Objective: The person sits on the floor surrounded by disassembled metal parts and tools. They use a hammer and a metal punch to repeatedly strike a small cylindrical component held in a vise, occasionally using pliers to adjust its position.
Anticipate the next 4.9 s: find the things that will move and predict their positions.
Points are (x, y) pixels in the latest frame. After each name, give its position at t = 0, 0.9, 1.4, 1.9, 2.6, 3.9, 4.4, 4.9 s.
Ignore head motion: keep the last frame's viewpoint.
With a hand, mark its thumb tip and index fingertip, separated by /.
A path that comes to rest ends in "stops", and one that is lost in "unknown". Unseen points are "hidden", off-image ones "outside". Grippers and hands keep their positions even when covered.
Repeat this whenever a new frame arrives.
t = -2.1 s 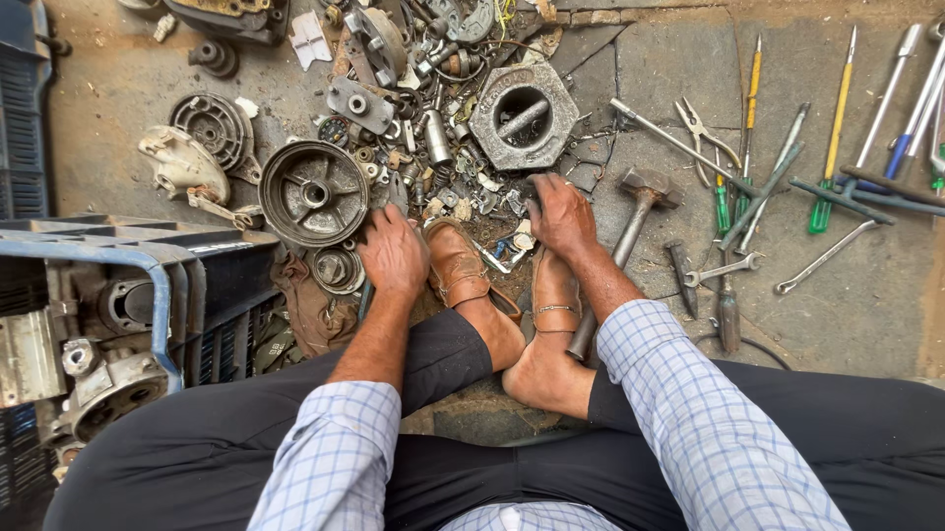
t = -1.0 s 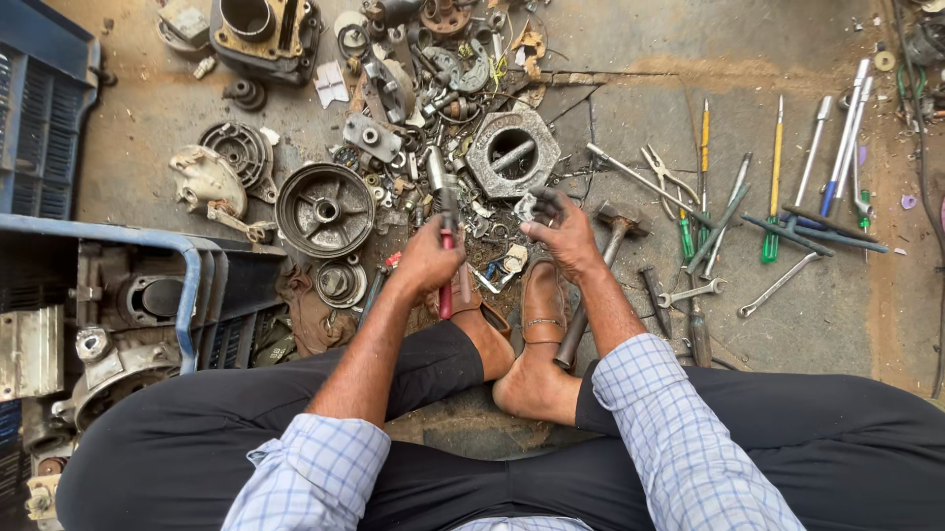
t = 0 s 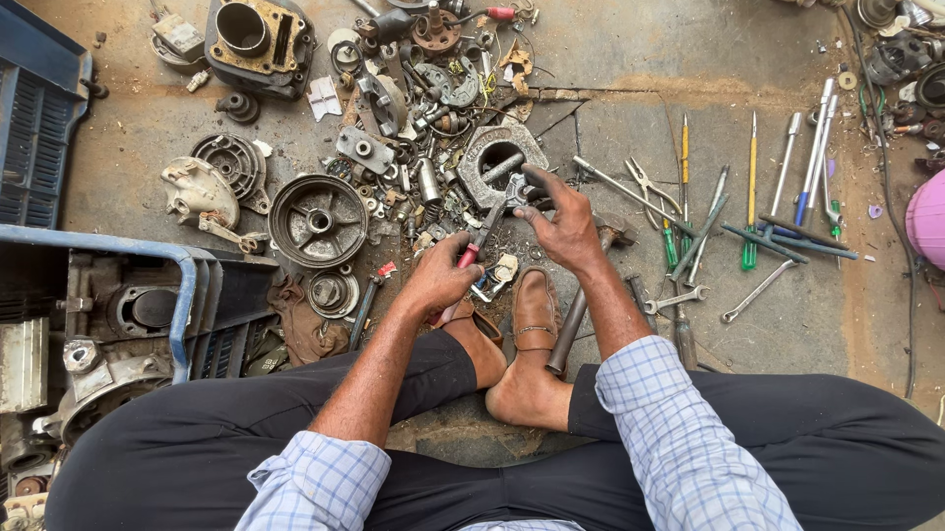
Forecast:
red-handled pliers: (472, 251) (470, 244) (463, 236) (465, 220) (462, 207) (459, 211) (450, 217) (458, 223)
metal-handled hammer: (585, 291) (585, 291) (585, 291) (602, 277) (516, 208) (535, 186) (531, 192) (535, 197)
small silver metal component: (515, 192) (497, 186) (478, 182) (485, 185) hidden (483, 186) stops
left hand: (476, 273)/(474, 248) (488, 262)/(458, 250) (467, 267)/(455, 247) (456, 251)/(447, 249) (452, 226)/(446, 227) (448, 234)/(435, 235) (443, 242)/(433, 246) (449, 247)/(441, 250)
right hand: (513, 215)/(523, 169) (598, 214)/(596, 199) (548, 251)/(545, 246) (588, 271)/(598, 282) (511, 228)/(519, 225) (536, 209)/(540, 223) (531, 215)/(545, 231) (533, 222)/(538, 234)

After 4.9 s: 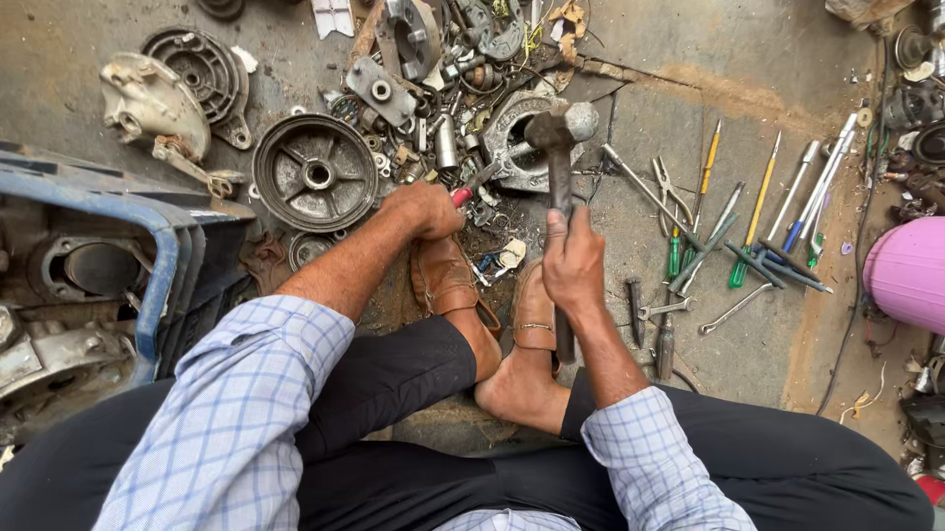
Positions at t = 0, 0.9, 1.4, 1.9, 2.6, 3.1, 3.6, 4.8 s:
red-handled pliers: (462, 195) (470, 188) (458, 188) (462, 200) (475, 219) (468, 216) (476, 212) (468, 216)
metal-handled hammer: (560, 189) (549, 191) (530, 191) (607, 263) (604, 270) (599, 274) (603, 275) (611, 286)
small silver metal component: (501, 162) (507, 156) (510, 159) (514, 163) (529, 156) (498, 162) (499, 162) hidden
left hand: (449, 222)/(436, 221) (456, 210)/(442, 204) (448, 224)/(433, 216) (448, 227)/(446, 213) (483, 251)/(474, 227) (471, 248)/(453, 244) (478, 237)/(458, 238) (476, 236)/(458, 234)
right hand: (555, 217)/(553, 228) (541, 217)/(556, 219) (526, 216)/(544, 223) (592, 251)/(589, 272) (598, 255)/(625, 260) (581, 259)/(591, 261) (653, 256)/(664, 264) (602, 254)/(616, 258)

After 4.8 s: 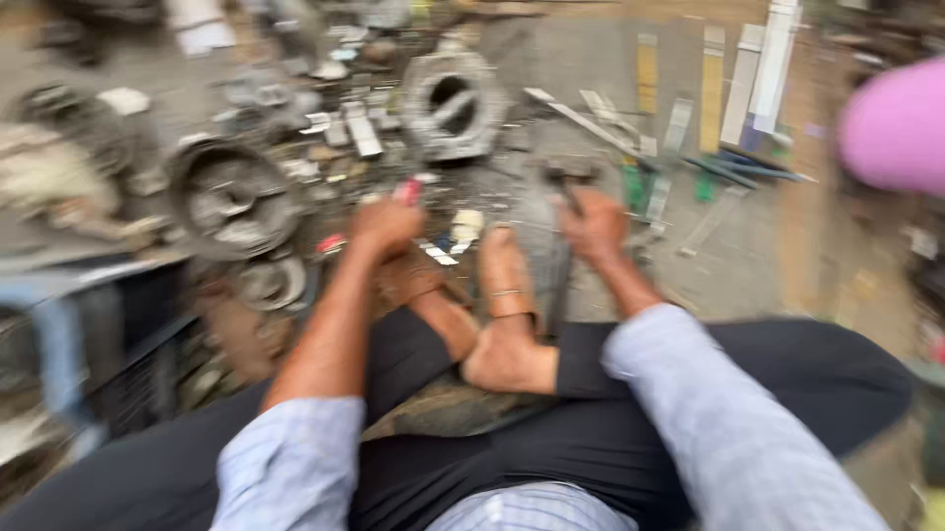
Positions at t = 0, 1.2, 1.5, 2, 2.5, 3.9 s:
red-handled pliers: (409, 192) (362, 126) (358, 130) (399, 169) (408, 167) (411, 170)
metal-handled hammer: (565, 229) (554, 263) stops
long steel punch: (314, 288) hidden hidden (538, 240) (517, 195) (436, 128)
small silver metal component: hidden (386, 30) (386, 51) (417, 121) stops
left hand: (421, 211)/(405, 213) (377, 166)/(362, 167) (370, 172)/(358, 179) (410, 193)/(393, 208) (416, 178)/(402, 199) (428, 175)/(396, 195)
right hand: (550, 198)/(567, 199) (308, 274)/(301, 264) (353, 297)/(337, 283) (578, 234)/(591, 208) (510, 191)/(520, 181) (438, 133)/(446, 108)

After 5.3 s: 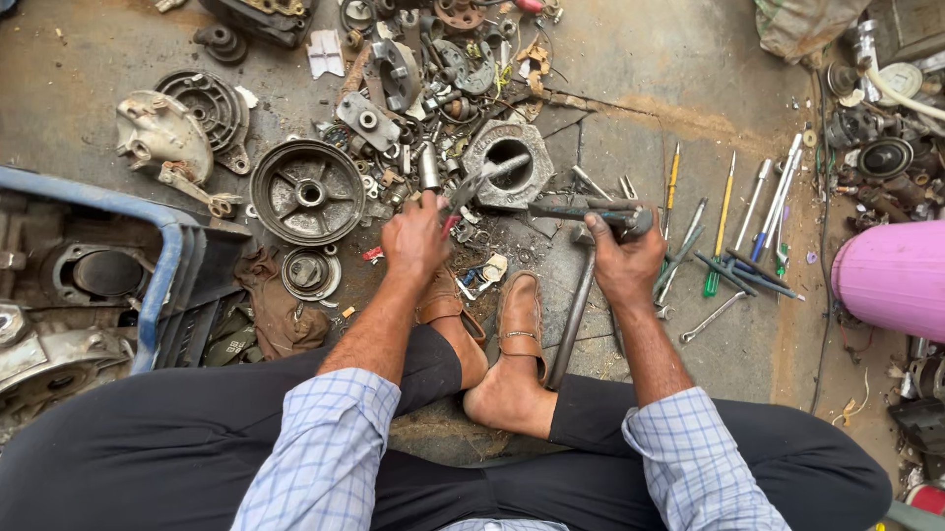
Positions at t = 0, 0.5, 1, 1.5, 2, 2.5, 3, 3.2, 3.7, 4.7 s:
red-handled pliers: (450, 218) (449, 218) (454, 213) (457, 209) (456, 212) (457, 213) (466, 209) (467, 202) (468, 198) (460, 200)
long steel punch: (588, 215) (572, 206) (564, 194) (528, 175) (517, 174) (504, 171) (516, 180) (510, 171) (515, 168) (499, 165)
small silver metal component: (489, 171) (499, 191) (488, 181) (479, 170) (475, 172) (472, 179) (481, 173) stops
left hand: (438, 232)/(424, 203) (432, 232)/(426, 204) (464, 231)/(437, 235) (467, 219)/(441, 235) (471, 218)/(441, 232) (470, 215)/(449, 224) (477, 216)/(452, 223) (477, 213)/(451, 223) (480, 211)/(449, 216) (464, 217)/(444, 217)
right hand: (594, 218)/(606, 212) (576, 214)/(596, 203) (574, 202)/(590, 192) (523, 178)/(538, 166) (512, 178)/(526, 164) (502, 174)/(517, 161) (515, 176)/(527, 170) (507, 176)/(519, 164) (507, 170)/(521, 160) (484, 166)/(505, 147)

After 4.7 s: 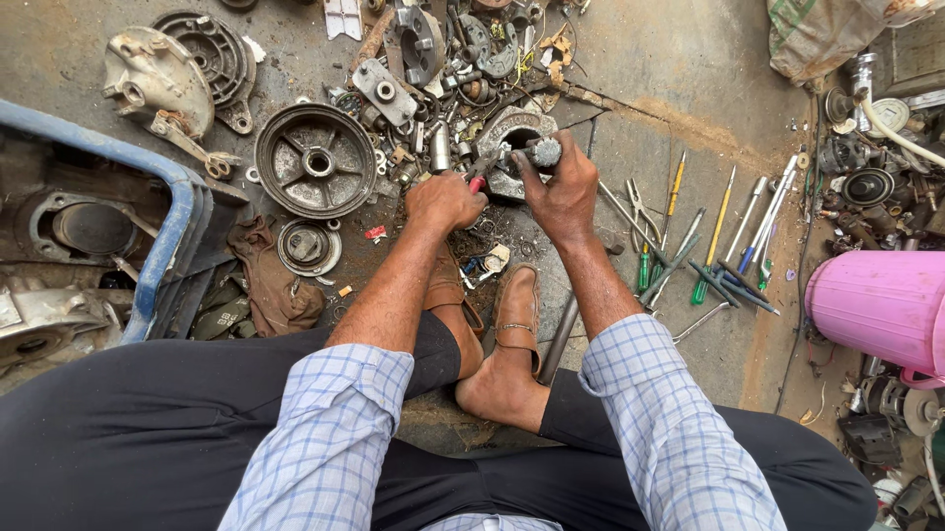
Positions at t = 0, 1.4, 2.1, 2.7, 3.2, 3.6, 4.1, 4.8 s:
long steel punch: (533, 155) (508, 135) (512, 137) (515, 135) (519, 134) (523, 131) (519, 126) (517, 122)
left hand: (479, 203)/(456, 200) (524, 151)/(524, 124) (530, 153)/(528, 137) (532, 147)/(536, 129) (529, 149)/(532, 126) (533, 147)/(532, 123) (533, 139)/(536, 118) (534, 134)/(537, 117)
right hand: (516, 154)/(542, 137) (548, 151)/(554, 137) (519, 161)/(520, 132) (511, 175)/(517, 161) (520, 174)/(514, 159) (530, 164)/(526, 153) (525, 168)/(524, 149) (597, 189)/(606, 193)

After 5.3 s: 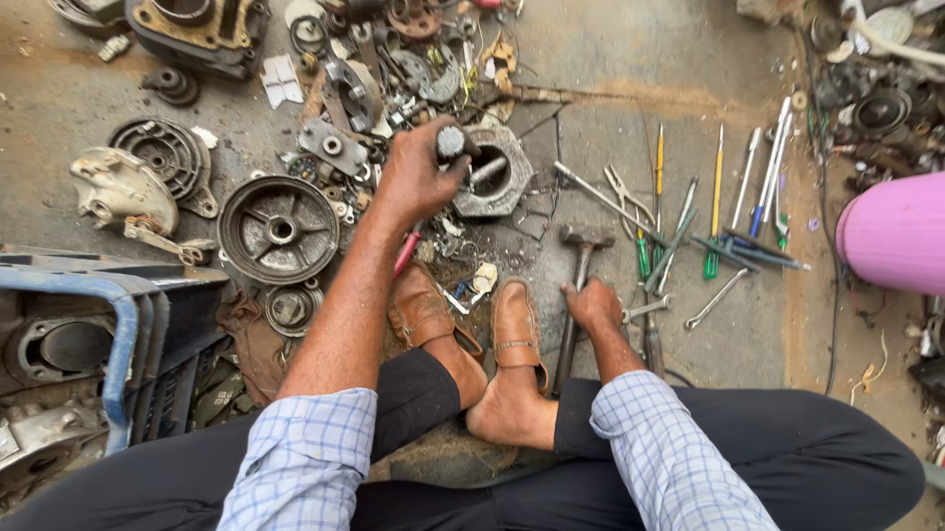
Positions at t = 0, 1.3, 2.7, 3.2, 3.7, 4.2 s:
metal-handled hammer: (579, 280) (439, 193) (556, 179) (454, 180) (444, 112) (580, 242)
long steel punch: (450, 146) hidden (475, 130) (475, 136) (484, 132) (420, 117)
left hand: (467, 162)/(467, 144) (485, 163)/(491, 137) (481, 160)/(480, 122) (477, 160)/(480, 143) (482, 166)/(486, 142) (451, 132)/(455, 123)
right hand: (562, 285)/(586, 294) (542, 221)/(543, 161) (629, 196)/(630, 150) (545, 193)/(539, 145) (562, 164)/(562, 126) (596, 244)/(591, 238)

